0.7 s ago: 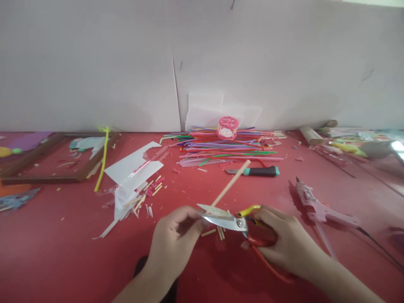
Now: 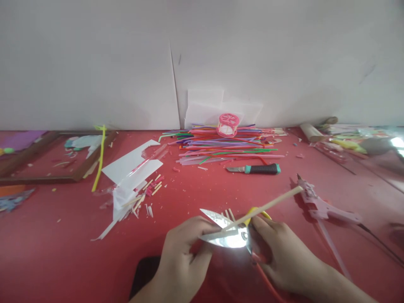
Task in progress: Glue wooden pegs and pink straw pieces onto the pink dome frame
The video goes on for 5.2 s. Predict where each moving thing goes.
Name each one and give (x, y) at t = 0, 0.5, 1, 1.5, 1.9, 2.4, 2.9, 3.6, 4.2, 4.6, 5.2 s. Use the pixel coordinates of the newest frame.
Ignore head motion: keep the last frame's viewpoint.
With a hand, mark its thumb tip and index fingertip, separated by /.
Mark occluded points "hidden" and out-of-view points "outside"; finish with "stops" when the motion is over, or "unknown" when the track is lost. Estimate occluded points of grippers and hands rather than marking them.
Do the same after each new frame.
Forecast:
scissors with yellow and red handles: (245, 237) (244, 234) (245, 238) (242, 234) (244, 238) (242, 236) (242, 236) (243, 237) (254, 189) (258, 193) (258, 193)
long wooden stick: (259, 210) (258, 211) (263, 218) (255, 209) (261, 214) (256, 208) (255, 210) (261, 214) (228, 191) hidden hidden
left hand: (208, 234)/(223, 239) (209, 231)/(220, 240) (211, 233)/(223, 246) (209, 230)/(222, 239) (211, 231)/(221, 245) (211, 232)/(224, 240) (208, 233)/(225, 242) (209, 235)/(223, 247) (202, 212)/(205, 224) (202, 237)/(217, 237) (211, 235)/(218, 241)
right hand: (259, 252)/(256, 246) (256, 248)/(250, 236) (259, 252)/(251, 241) (254, 246)/(253, 239) (256, 248)/(253, 241) (256, 248)/(254, 243) (245, 242)/(250, 235) (248, 247)/(248, 239) (269, 199)/(264, 195) (234, 230)/(226, 232) (240, 222)/(231, 223)

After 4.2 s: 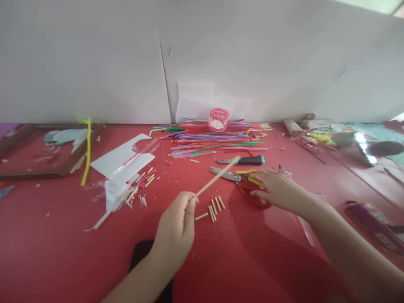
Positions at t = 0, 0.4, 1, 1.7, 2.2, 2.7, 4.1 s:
long wooden stick: (216, 178) hidden hidden (185, 161) (195, 160) stops
short wooden peg: hidden hidden hidden hidden (177, 187) (206, 207) (214, 219)
left hand: (193, 199)/(196, 210) (193, 221)/(207, 220) (201, 219)/(208, 224) (203, 207)/(206, 202) (181, 182)/(174, 181) (210, 205)/(204, 200) (219, 218)/(207, 203)
right hand: (253, 186)/(249, 183) (221, 212)/(214, 215) (227, 204)/(219, 207) (191, 159)/(184, 162) (203, 215)/(204, 218) (216, 210)/(212, 194) (217, 231)/(212, 215)

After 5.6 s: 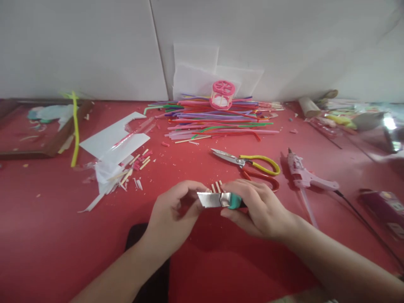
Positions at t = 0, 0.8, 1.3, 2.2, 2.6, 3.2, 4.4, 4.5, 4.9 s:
teal and black utility knife: (231, 200) (229, 206) (227, 211) (229, 213) (230, 221) (232, 219) (228, 221) (228, 221) (231, 222)
short wooden peg: hidden hidden hidden (213, 206) (215, 214) (214, 207) (213, 212) (213, 213) (215, 216)
left hand: (205, 199)/(207, 194) (210, 207)/(212, 209) (209, 210)/(212, 204) (208, 209)/(213, 210) (216, 216)/(213, 221) (212, 207)/(213, 213) (217, 215)/(212, 216) (218, 216)/(212, 217) (216, 221)/(212, 221)
right hand: (224, 213)/(218, 193) (227, 211)/(219, 203) (221, 217)/(216, 200) (223, 220)/(219, 207) (225, 229)/(219, 214) (226, 223)/(221, 210) (223, 227)/(219, 214) (222, 228)/(219, 218) (224, 232)/(219, 216)

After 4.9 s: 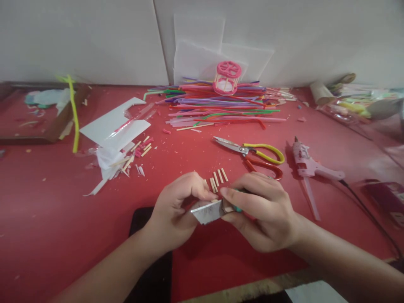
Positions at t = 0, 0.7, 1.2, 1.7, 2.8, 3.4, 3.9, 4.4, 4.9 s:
teal and black utility knife: (231, 206) (228, 207) (228, 207) (230, 210) (250, 176) (247, 180) (254, 218) (249, 223) (230, 201)
short wooden peg: (215, 200) (213, 198) (212, 198) (213, 202) (210, 195) (203, 180) (227, 202) (226, 209) (216, 190)
left hand: (216, 205)/(212, 205) (214, 202)/(211, 203) (216, 205)/(212, 202) (217, 208)/(214, 209) (213, 193)/(212, 195) (208, 181)/(201, 180) (225, 205)/(218, 204) (225, 210)/(222, 209) (214, 194)/(222, 194)
right hand: (223, 215)/(219, 200) (222, 215)/(218, 200) (223, 215)/(217, 200) (226, 212)/(220, 201) (241, 182)/(240, 176) (237, 187)/(235, 180) (230, 203)/(229, 206) (232, 215)/(228, 214) (224, 210)/(225, 201)

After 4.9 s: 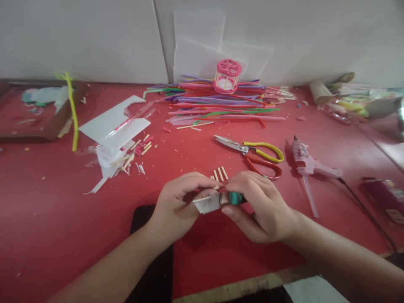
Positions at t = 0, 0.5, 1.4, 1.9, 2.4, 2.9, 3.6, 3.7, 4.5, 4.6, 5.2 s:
teal and black utility knife: (231, 198) (235, 197) (236, 199) (236, 199) (236, 202) (273, 164) (234, 202) stops
short wooden peg: (217, 188) (217, 191) (218, 193) (217, 193) (218, 198) (218, 202) (217, 194) (217, 194) (218, 196) stops
left hand: (214, 191)/(223, 191) (210, 194)/(222, 198) (205, 194)/(219, 203) (204, 195)/(219, 200) (207, 195)/(221, 205) (217, 198)/(222, 210) (204, 195)/(221, 200) (205, 194)/(222, 198) (204, 195)/(223, 199) (207, 194)/(223, 201) (217, 195)/(218, 212)
right hand: (224, 207)/(226, 199) (228, 205)/(231, 202) (228, 208)/(232, 205) (228, 209)/(232, 206) (230, 212)/(234, 212) (257, 169)/(258, 167) (226, 210)/(233, 210) (226, 212)/(232, 211) (227, 211)/(231, 210) (227, 212)/(232, 211) (229, 211)/(234, 214)

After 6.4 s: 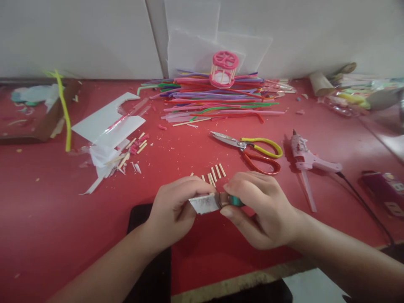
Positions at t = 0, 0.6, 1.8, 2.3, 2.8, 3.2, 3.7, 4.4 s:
teal and black utility knife: (230, 199) (230, 202) (234, 184) (262, 143) (276, 149) (278, 154) stops
short wooden peg: (211, 193) (211, 198) (215, 202) (204, 176) (173, 161) (172, 162) (178, 162) hidden
bunch of short wooden pegs: (213, 175) (213, 175) (213, 175) (213, 175) (213, 175) (213, 175) (208, 178) (172, 177)
left hand: (199, 196)/(216, 205) (202, 197)/(212, 211) (204, 194)/(217, 203) (201, 177)/(205, 177) (175, 155)/(173, 152) (172, 154)/(170, 152) (175, 158)/(173, 157) (168, 156)/(172, 149)
right hand: (224, 208)/(229, 210) (222, 210)/(227, 211) (229, 189)/(233, 192) (258, 148)/(255, 140) (250, 148)/(247, 137) (205, 185)/(208, 171) (230, 180)/(218, 180) (190, 158)/(185, 163)

